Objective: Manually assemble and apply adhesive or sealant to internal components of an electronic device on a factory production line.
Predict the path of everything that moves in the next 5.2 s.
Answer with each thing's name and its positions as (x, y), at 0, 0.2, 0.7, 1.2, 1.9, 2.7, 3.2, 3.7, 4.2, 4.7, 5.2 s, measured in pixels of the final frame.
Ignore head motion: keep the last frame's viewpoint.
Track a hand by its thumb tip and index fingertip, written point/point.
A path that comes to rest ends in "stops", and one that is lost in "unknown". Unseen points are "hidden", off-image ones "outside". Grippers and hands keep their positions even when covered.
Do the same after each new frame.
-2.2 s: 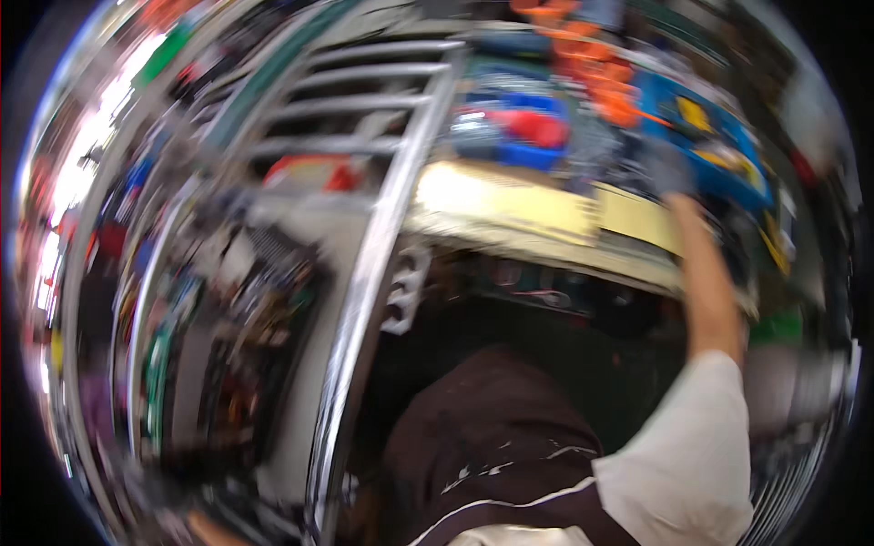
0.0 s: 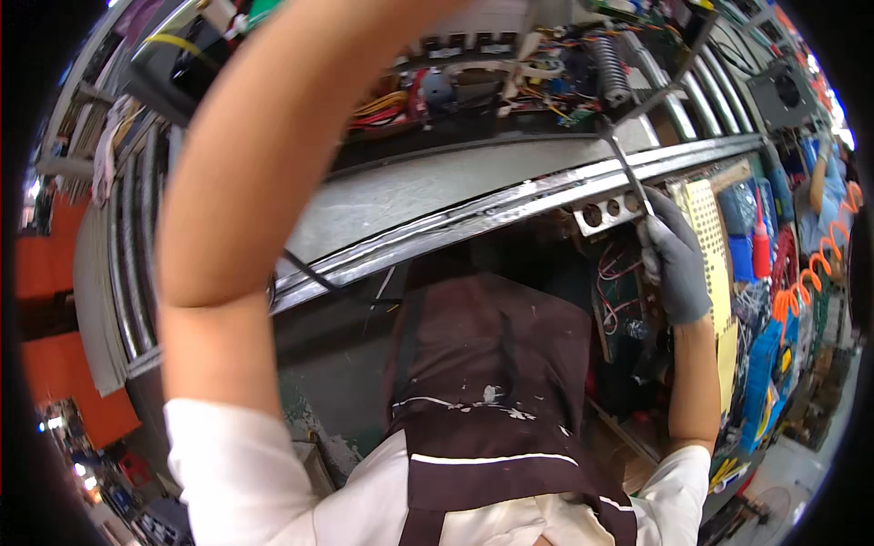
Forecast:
open welding machine chassis with circuit boards: (457, 61) (457, 61) (457, 61) (457, 61) (457, 61) (457, 61) (457, 61) (457, 61) (457, 61) (457, 61) (429, 21)
metal socket wrench: (632, 180) (627, 189) (626, 178) (623, 149) (597, 119) (610, 155) (611, 156) (642, 165) (678, 275) (726, 290) hidden
right hand: (652, 220)/(639, 193) (642, 217)/(630, 191) (638, 196)/(629, 172) (635, 153)/(625, 139) (599, 152)/(581, 117) (616, 173)/(600, 137) (614, 176)/(595, 139) (619, 149)/(613, 134) (692, 352)/(673, 272) (706, 349)/(725, 305) (759, 276)/(769, 256)

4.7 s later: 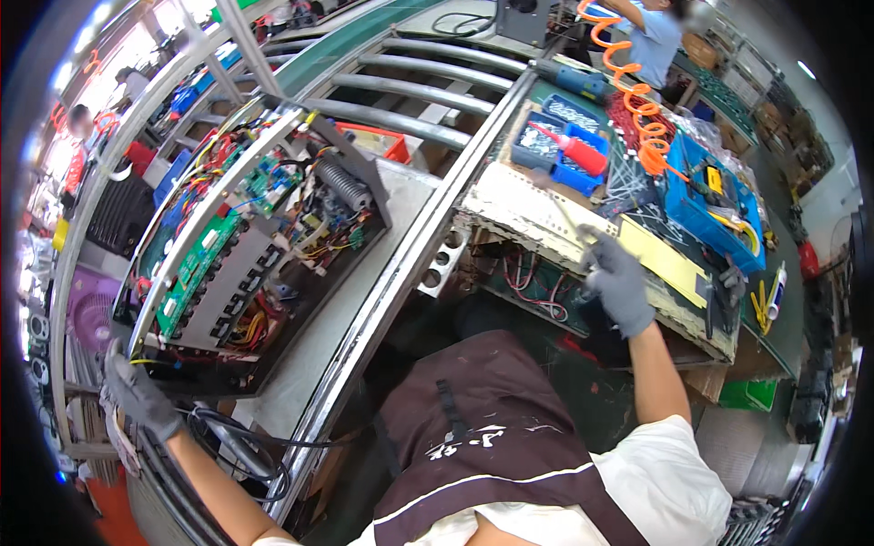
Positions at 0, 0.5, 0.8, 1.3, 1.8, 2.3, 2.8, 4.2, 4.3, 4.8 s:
open welding machine chassis with circuit boards: (243, 253) (235, 263) (234, 264) (230, 271) (233, 264) (245, 257) (263, 253) (233, 275) (233, 279) (232, 282)
red glue bottle with long nozzle: (580, 153) (580, 153) (580, 153) (580, 153) (580, 153) (580, 153) (580, 153) (593, 140) (588, 134) (391, 213)
left hand: (117, 360)/(115, 340) (126, 341)/(127, 332) (130, 339)/(132, 332) (125, 348)/(129, 337) (124, 346)/(128, 336) (130, 355)/(137, 354) (132, 355)/(134, 348) (133, 386)/(136, 380) (133, 389)/(136, 383) (137, 379)/(139, 372)
right hand: (596, 278)/(583, 231) (630, 161)/(623, 137) (628, 137)/(625, 135) (525, 144)/(519, 133) (371, 151)/(377, 132) (365, 143)/(370, 116) (369, 141)/(379, 117) (600, 145)/(610, 136) (600, 135)/(596, 133) (399, 229)/(430, 178)

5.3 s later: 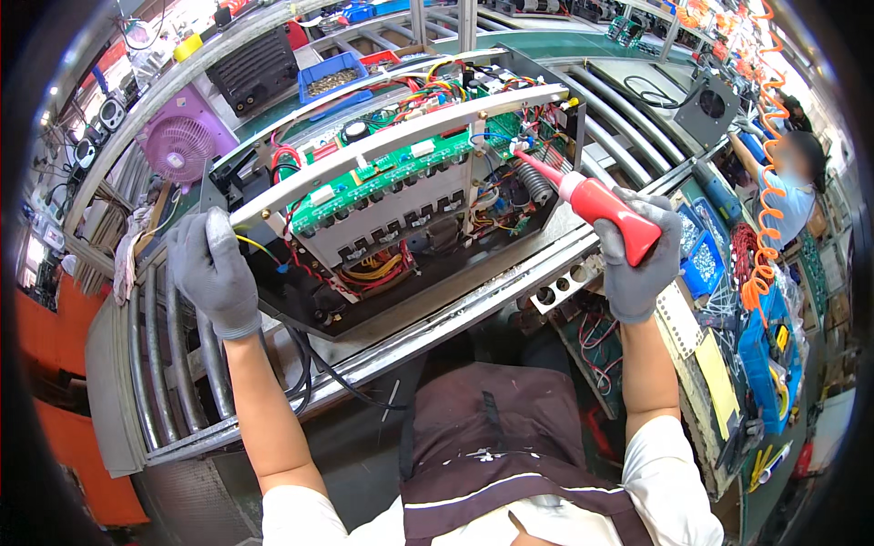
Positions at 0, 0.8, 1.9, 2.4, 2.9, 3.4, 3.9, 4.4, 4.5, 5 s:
open welding machine chassis with circuit boards: (389, 194) (395, 184) (359, 177) (368, 179) (362, 181) (361, 181) stops
red glue bottle with long nozzle: (604, 212) (653, 226) (586, 240) (587, 246) (579, 244) (582, 251) (576, 238) (574, 238) (575, 239) (567, 241)
left hand: (219, 216)/(218, 216) (210, 182)/(212, 183) (184, 163)/(193, 164) (191, 155)/(197, 155) (187, 157)/(195, 161) stops
right hand: (595, 219)/(637, 206) (681, 227)/(658, 215) (568, 250)/(606, 235) (581, 253)/(618, 241) (585, 252)/(609, 240) (589, 257)/(611, 247) (582, 246)/(603, 236) (573, 247)/(603, 240) (572, 248)/(603, 241) (556, 251)/(596, 243)

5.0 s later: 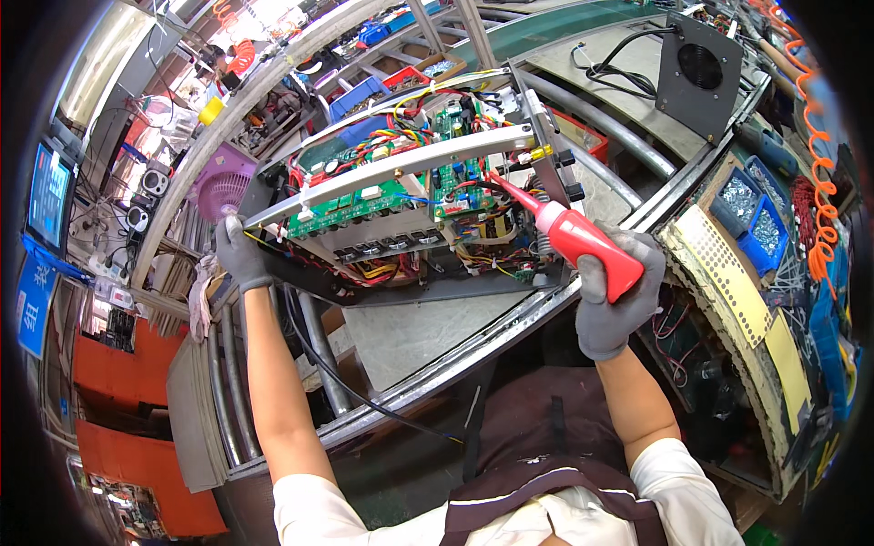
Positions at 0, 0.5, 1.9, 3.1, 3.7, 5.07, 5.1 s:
open welding machine chassis with circuit boards: (393, 202) (411, 202) (413, 250) (383, 236) (400, 238) (405, 227) (401, 226)
red glue bottle with long nozzle: (584, 246) (639, 240) (646, 319) (612, 337) (616, 294) (538, 250) (542, 256)
left hand: (228, 218)/(240, 219) (230, 213)/(239, 214) (216, 249)/(230, 248) (202, 257)/(203, 260) (218, 254)/(217, 252) (215, 263)/(219, 266) (214, 262)/(217, 265)
right hand: (581, 256)/(623, 239) (671, 237)/(640, 223) (667, 306)/(637, 305) (640, 330)/(619, 330) (626, 302)/(632, 277) (542, 254)/(543, 233) (545, 260)/(550, 240)

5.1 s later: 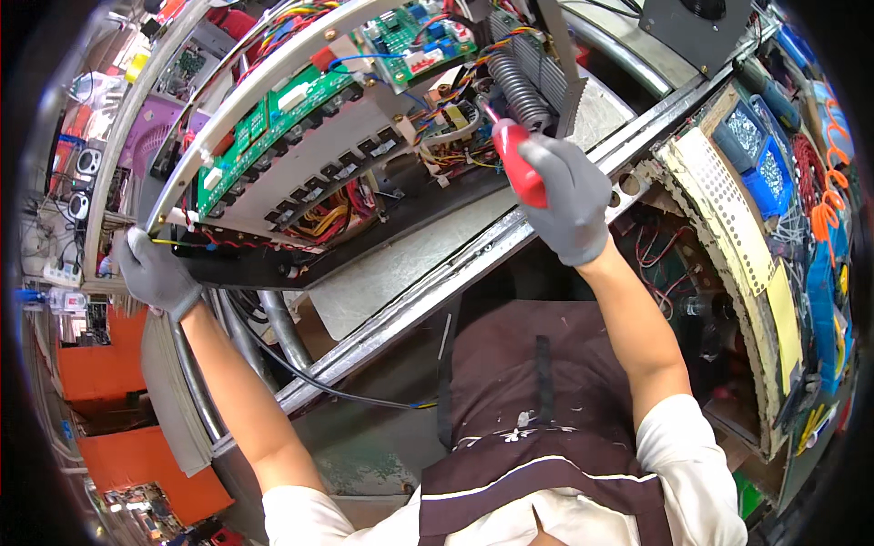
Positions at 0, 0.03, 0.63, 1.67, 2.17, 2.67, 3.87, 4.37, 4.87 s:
open welding machine chassis with circuit boards: (348, 143) (344, 143) (335, 135) (246, 137) (310, 165) (353, 146) (408, 98) (403, 144) (374, 161)
red glue bottle with long nozzle: (519, 160) (524, 167) (594, 198) (580, 238) (611, 240) (663, 126) outside outside (542, 32)
left hand: (132, 231)/(140, 233) (131, 230)/(138, 232) (123, 231)/(134, 233) (98, 259)/(90, 258) (127, 245)/(129, 245) (162, 179)/(163, 180) (224, 36)/(218, 32) (210, 15)/(202, 19) (258, 118)/(210, 92)
right hand: (522, 164)/(526, 137) (527, 172)/(537, 145) (626, 192)/(600, 187) (587, 230)/(577, 227) (643, 222)/(612, 218) (696, 137)/(656, 138) outside outside (621, 32)/(549, 11)

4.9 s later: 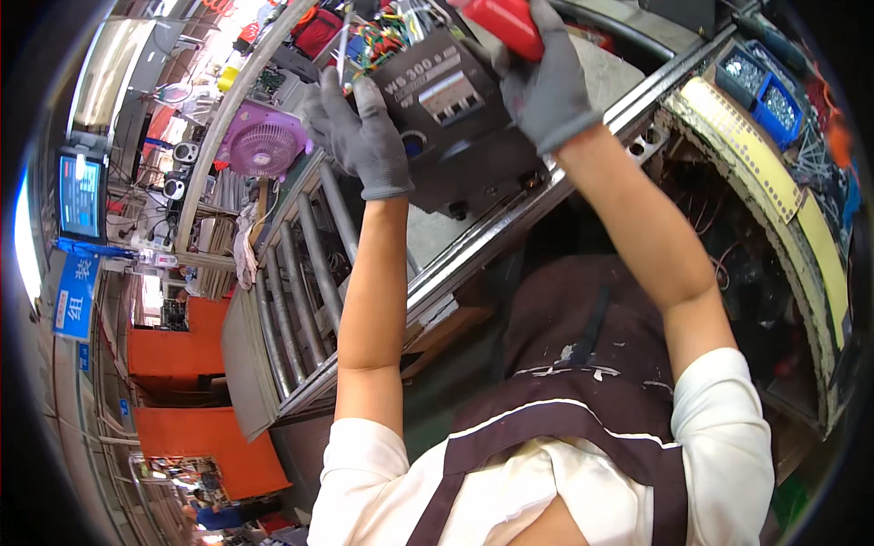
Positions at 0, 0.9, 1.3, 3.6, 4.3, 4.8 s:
open welding machine chassis with circuit boards: (430, 102) (363, 149) (381, 153) (357, 127) (360, 130) (376, 135)
red glue bottle with long nozzle: (503, 19) outside outside outside outside (404, 64)
left hand: (362, 84)/(328, 74) (324, 224)/(286, 210) (367, 254)/(320, 255) (306, 210)/(280, 194) (283, 181)/(269, 173) (278, 184)/(262, 173)
right hand: (541, 4)/(505, 7) outside outside outside outside (395, 59)/(406, 29)

